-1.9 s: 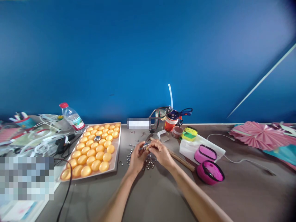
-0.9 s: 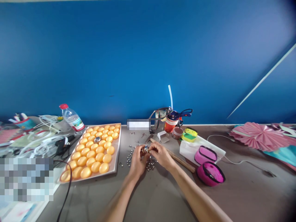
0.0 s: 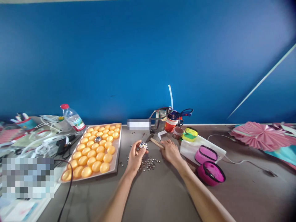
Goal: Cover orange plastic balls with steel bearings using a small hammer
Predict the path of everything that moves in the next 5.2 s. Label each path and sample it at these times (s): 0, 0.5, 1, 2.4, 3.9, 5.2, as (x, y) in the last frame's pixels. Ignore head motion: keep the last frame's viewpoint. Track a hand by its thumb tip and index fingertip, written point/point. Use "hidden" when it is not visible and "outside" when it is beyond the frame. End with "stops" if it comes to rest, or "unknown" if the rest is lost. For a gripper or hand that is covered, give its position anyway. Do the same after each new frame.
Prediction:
orange ball partly covered with steel studs: (143, 147) (139, 145) (138, 145) (136, 143) (141, 145) (145, 147)
small hammer with wooden handle: (170, 153) (165, 146) (161, 149) (165, 145) (172, 154) (172, 154)
left hand: (145, 148)/(142, 142) (141, 146)/(138, 141) (140, 145)/(137, 141) (135, 144)/(135, 142) (142, 148)/(140, 141) (145, 149)/(144, 143)
right hand: (163, 148)/(161, 144) (163, 144)/(160, 145) (158, 147)/(156, 151) (162, 144)/(161, 147) (155, 147)/(154, 148) (150, 149)/(149, 151)

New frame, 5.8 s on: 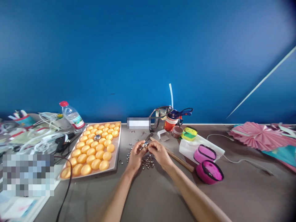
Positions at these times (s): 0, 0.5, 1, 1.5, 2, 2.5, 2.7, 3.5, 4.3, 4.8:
orange ball partly covered with steel studs: (144, 146) (145, 146) (142, 145) (140, 143) (136, 142) (139, 143) (140, 143) (141, 145) (143, 146) (144, 146)
left hand: (146, 149)/(144, 142) (148, 150)/(146, 144) (142, 146)/(140, 140) (139, 144)/(138, 139) (136, 142)/(134, 139) (139, 143)/(137, 139) (139, 144)/(138, 140) (139, 144)/(139, 141) (142, 145)/(142, 142) (144, 146)/(143, 143)
right hand: (150, 149)/(149, 149) (149, 148)/(150, 149) (156, 145)/(153, 143) (152, 151)/(147, 150) (152, 150)/(146, 146) (151, 150)/(148, 152) (152, 146)/(150, 147) (150, 146)/(150, 144) (147, 149)/(147, 149) (148, 149)/(146, 150)

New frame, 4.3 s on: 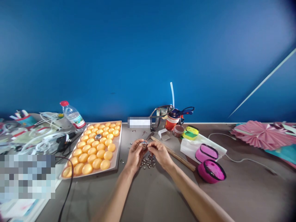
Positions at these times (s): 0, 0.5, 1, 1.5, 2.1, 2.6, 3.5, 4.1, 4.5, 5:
left hand: (143, 144)/(143, 141) (145, 145)/(144, 142) (144, 145)/(143, 142) (144, 145)/(143, 142) (144, 145)/(143, 143) (144, 145)/(143, 143) (144, 146)/(145, 144) (141, 144)/(142, 141) (141, 144)/(141, 140) (134, 140)/(141, 139)
right hand: (148, 148)/(148, 148) (149, 148)/(147, 149) (148, 149)/(147, 150) (148, 147)/(149, 150) (148, 147)/(149, 149) (148, 147)/(150, 149) (148, 148)/(150, 149) (152, 143)/(153, 145) (154, 143)/(154, 144) (151, 146)/(149, 145)

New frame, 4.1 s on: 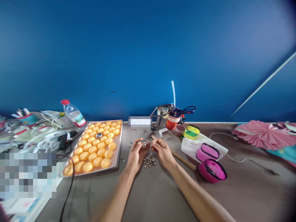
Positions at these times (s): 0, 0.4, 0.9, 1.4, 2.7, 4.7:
orange ball partly covered with steel studs: (143, 144) (142, 142) (140, 142) (147, 145) (128, 140) hidden
left hand: (142, 143)/(142, 140) (142, 143)/(141, 139) (135, 140)/(142, 139) (142, 142)/(150, 145) (124, 138)/(131, 138) unknown
right hand: (153, 142)/(153, 145) (155, 142)/(155, 143) (152, 146)/(150, 144) (149, 150)/(147, 142) (146, 154)/(144, 143) (146, 151)/(146, 142)

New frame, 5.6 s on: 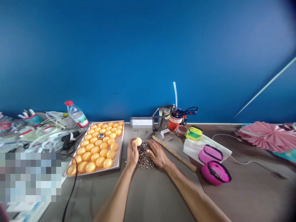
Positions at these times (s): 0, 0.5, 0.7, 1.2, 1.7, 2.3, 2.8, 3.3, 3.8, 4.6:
orange ball partly covered with steel studs: (138, 142) (142, 143) (141, 143) (136, 146) (129, 141) (132, 141) (132, 141) (135, 140) (140, 142) (142, 143)
left hand: (135, 141)/(139, 140) (139, 142)/(141, 140) (140, 143)/(141, 139) (136, 145)/(136, 145) (125, 140)/(130, 138) (128, 140)/(133, 139) (129, 139)/(134, 139) (131, 139)/(135, 140) (136, 141)/(139, 138) (141, 144)/(143, 138)
right hand: (147, 150)/(146, 142) (149, 148)/(146, 143) (150, 148)/(147, 142) (150, 147)/(147, 144) (151, 147)/(147, 144) (148, 151)/(145, 142) (149, 152)/(146, 145) (149, 156)/(147, 156) (154, 147)/(151, 146) (152, 147)/(152, 146)

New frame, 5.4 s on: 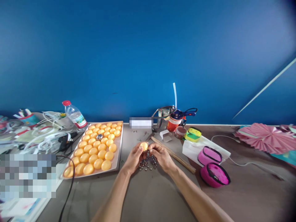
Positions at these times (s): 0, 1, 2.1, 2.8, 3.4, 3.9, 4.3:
orange ball partly covered with steel studs: (144, 147) (145, 147) (140, 144) (139, 142) stops
left hand: (142, 146)/(147, 144) (144, 148)/(149, 148) (137, 143)/(142, 142) (138, 143)/(141, 138) (138, 143)/(141, 140) (134, 141)/(140, 142) (135, 141)/(140, 143)
right hand: (150, 149)/(150, 150) (149, 149)/(151, 151) (155, 147)/(153, 146) (152, 152)/(150, 155) (149, 155)/(148, 159) stops

